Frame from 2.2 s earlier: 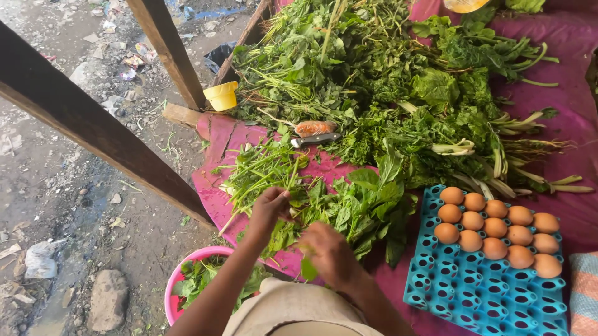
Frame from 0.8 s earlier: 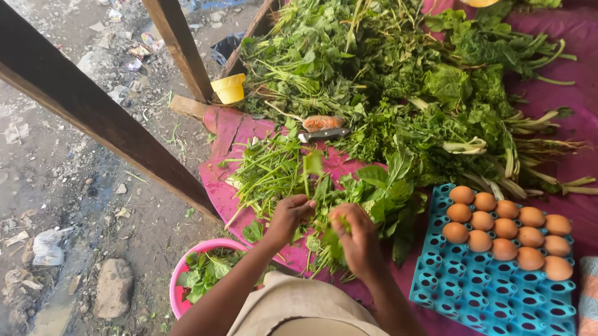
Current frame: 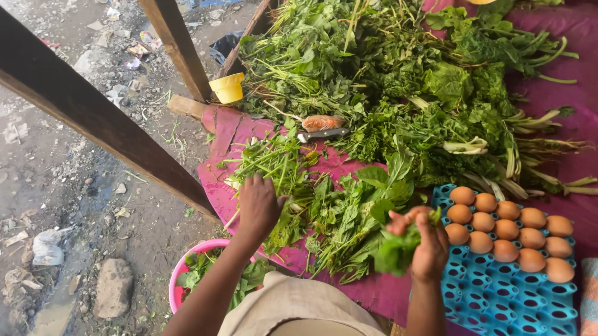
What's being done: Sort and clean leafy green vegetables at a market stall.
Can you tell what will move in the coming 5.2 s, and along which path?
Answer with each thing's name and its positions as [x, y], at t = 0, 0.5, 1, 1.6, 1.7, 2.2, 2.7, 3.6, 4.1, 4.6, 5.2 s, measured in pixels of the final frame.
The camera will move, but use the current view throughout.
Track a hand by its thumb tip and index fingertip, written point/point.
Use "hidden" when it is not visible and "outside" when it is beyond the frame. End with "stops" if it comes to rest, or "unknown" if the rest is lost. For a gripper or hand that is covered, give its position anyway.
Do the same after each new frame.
bunch of plucked green leaves: [398, 250] [369, 247] [374, 266] [366, 270] [364, 267] [358, 262] [355, 259] [376, 257] [365, 250] [361, 242] [326, 254]
thin leafy green stem: hidden hidden [352, 235] [347, 230] [346, 230] [332, 223] [300, 208] hidden hidden hidden hidden
thin leafy green stem: hidden hidden hidden hidden hidden hidden hidden hidden hidden [335, 227] [295, 210]
left hand: [291, 196]/[274, 192] [338, 255]/[340, 240] [349, 249]/[351, 223] [339, 237]/[341, 232] [336, 236]/[338, 230] [320, 222]/[322, 218] [300, 212]/[296, 196] [302, 206]/[304, 193] [328, 242]/[332, 227] [335, 228]/[335, 222] [282, 193]/[290, 209]
right hand: [418, 217]/[408, 215] [357, 240]/[358, 233] [378, 221]/[372, 218] [365, 226]/[356, 222] [364, 225]/[358, 221] [357, 223]/[353, 218] [352, 223]/[346, 220] [384, 220]/[377, 218] [356, 243]/[353, 235] [344, 232]/[350, 225] [316, 238]/[314, 236]

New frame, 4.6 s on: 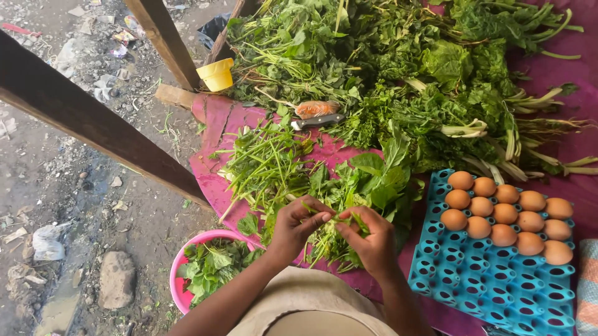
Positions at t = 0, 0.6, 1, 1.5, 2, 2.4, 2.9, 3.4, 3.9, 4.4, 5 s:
bunch of plucked green leaves: [357, 233] [322, 245] [341, 251] [336, 246] [377, 231] [368, 232] [355, 230] [340, 243] [334, 247] [329, 247] [344, 246]
thin leafy green stem: [331, 218] [289, 202] hidden hidden hidden hidden hidden hidden hidden hidden hidden
green stalk with broad leaves: hidden hidden hidden hidden hidden hidden [332, 210] [326, 215] [313, 205] [306, 202] [299, 180]
left hand: [331, 220]/[331, 213] [276, 185]/[285, 202] [302, 197]/[295, 177] [318, 223]/[315, 229] [287, 189]/[258, 157] [303, 207]/[294, 191] [325, 213]/[329, 206] [327, 214]/[319, 187] [313, 203]/[309, 198] [299, 194]/[305, 196] [298, 189]/[293, 183]
right hand: [340, 224]/[346, 216] [311, 229]/[310, 228] [336, 217]/[330, 221] [329, 233]/[326, 228] [369, 224]/[368, 218] [362, 225]/[357, 219] [340, 221]/[346, 210] [324, 228]/[328, 220] [323, 236]/[325, 226] [318, 229]/[315, 219] [332, 247]/[336, 239]

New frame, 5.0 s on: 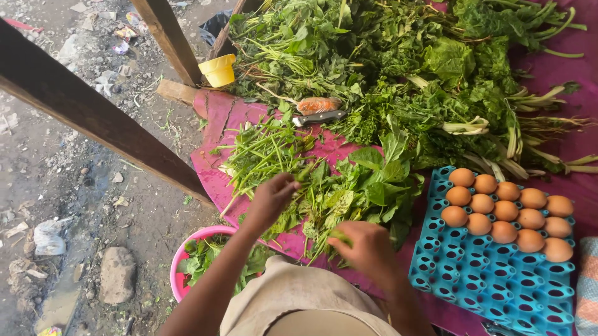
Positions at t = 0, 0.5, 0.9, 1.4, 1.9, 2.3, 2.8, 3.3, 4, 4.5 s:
bunch of plucked green leaves: [344, 243] [365, 224] [378, 220] [408, 223] [367, 228] [375, 234] [373, 222] [342, 243] [316, 259] [384, 246]
leafy green stalk: hidden hidden hidden [360, 205] [339, 204] [337, 208] [337, 209] [322, 214] [303, 234] hidden
left hand: [298, 186]/[293, 180] [327, 240]/[331, 221] [328, 243]/[334, 231] [335, 222]/[331, 189] [322, 199]/[326, 193] [320, 202]/[326, 201] [313, 202]/[320, 201] [302, 197]/[310, 200] [295, 195]/[287, 216] [303, 187]/[273, 159]
right hand: [332, 244]/[336, 236] [364, 221]/[359, 211] [369, 215]/[368, 204] [389, 209]/[398, 205] [354, 222]/[362, 213] [358, 223]/[363, 203] [364, 208]/[370, 203] [326, 228]/[334, 202] [307, 257]/[314, 251] [369, 228]/[372, 216]

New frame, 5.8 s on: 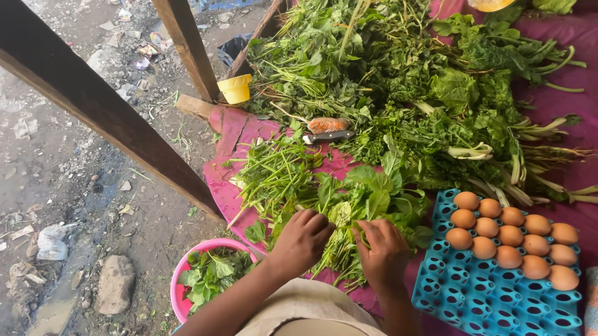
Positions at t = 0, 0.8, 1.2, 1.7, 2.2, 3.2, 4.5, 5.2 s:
bunch of plucked green leaves: [364, 239] [357, 266] [384, 275] [331, 262] [335, 269] [404, 264] [456, 231] [454, 232]
small leafy green sprig: hidden [321, 203] [297, 212] [301, 228] [310, 218] hidden hidden hidden
thick leafy green stalk: hidden hidden hidden hidden hidden hidden [401, 194] [384, 192]
left hand: [325, 239]/[333, 227] [312, 220]/[312, 216] [281, 204]/[281, 201] [288, 218]/[290, 217] [292, 203]/[295, 201] [287, 178]/[274, 159] [321, 220]/[318, 218] [344, 239]/[350, 223]
right hand: [354, 230]/[359, 220] [375, 238]/[368, 238] [395, 234]/[388, 240] [317, 237]/[322, 228] [325, 237]/[320, 235] [420, 237]/[414, 237] [422, 204]/[432, 204] [421, 209]/[431, 208]

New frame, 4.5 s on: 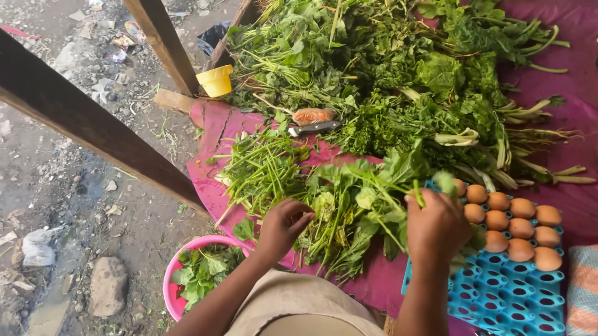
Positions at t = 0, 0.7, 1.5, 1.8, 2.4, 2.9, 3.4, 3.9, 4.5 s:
bunch of plucked green leaves: [448, 219] [447, 220] [333, 256] [323, 254] [321, 254] [315, 284] [329, 248] [325, 245] [430, 278]
thick leafy green stalk: [392, 185] [375, 184] [312, 212] [308, 222] [301, 216] [281, 216] [278, 195] [283, 189] hidden
left hand: [313, 217]/[310, 214] [337, 235]/[342, 218] [316, 211]/[318, 199] [306, 204]/[313, 197] [297, 198]/[300, 189] [264, 179]/[272, 176] [276, 189]/[296, 191] [283, 199]/[298, 203] [322, 217]/[320, 202]
right hand: [413, 194]/[423, 194] [412, 199]/[422, 198] [318, 228]/[323, 218] [310, 234]/[318, 230] [308, 231]/[315, 221] [307, 274]/[307, 267] [320, 224]/[323, 222] [326, 213]/[322, 208] [461, 240]/[448, 239]

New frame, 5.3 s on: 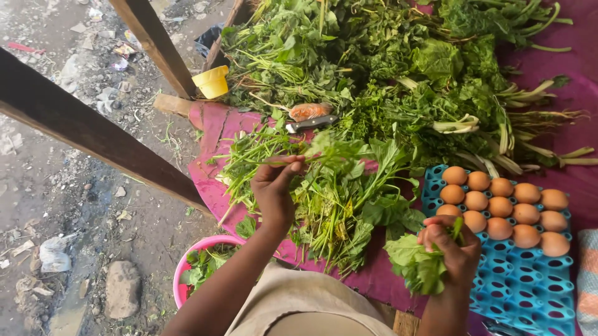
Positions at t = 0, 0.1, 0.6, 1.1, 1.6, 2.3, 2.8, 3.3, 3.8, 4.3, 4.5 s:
bunch of plucked green leaves: [419, 261] [397, 249] [387, 217] [411, 226] [378, 262] [348, 236] [347, 242] [366, 239] [333, 238] [324, 237] [327, 237]
long leafy green stalk: [322, 155] [321, 167] [293, 183] [228, 188] [263, 200] [308, 189] [314, 190] [293, 176] [301, 185] [280, 216] [285, 229]
branching green sprig: hidden hidden [383, 185] [396, 195] stops
left hand: [302, 168]/[297, 163] [300, 174]/[296, 168] [266, 180]/[262, 175] [194, 158]/[194, 154] [223, 154]/[231, 149] [304, 195]/[313, 185] [315, 196]/[314, 197] [283, 165]/[284, 161] [292, 179]/[295, 177] [308, 208]/[310, 203] [306, 214]/[306, 207]
right hand: [436, 226]/[431, 220] [395, 222]/[400, 205] [405, 186]/[403, 184] [437, 203]/[431, 199] [375, 229]/[373, 216] [329, 197]/[324, 200] [332, 208]/[328, 207] [373, 211]/[372, 218] [325, 208]/[328, 190] [326, 200]/[325, 196] [335, 197]/[332, 196]

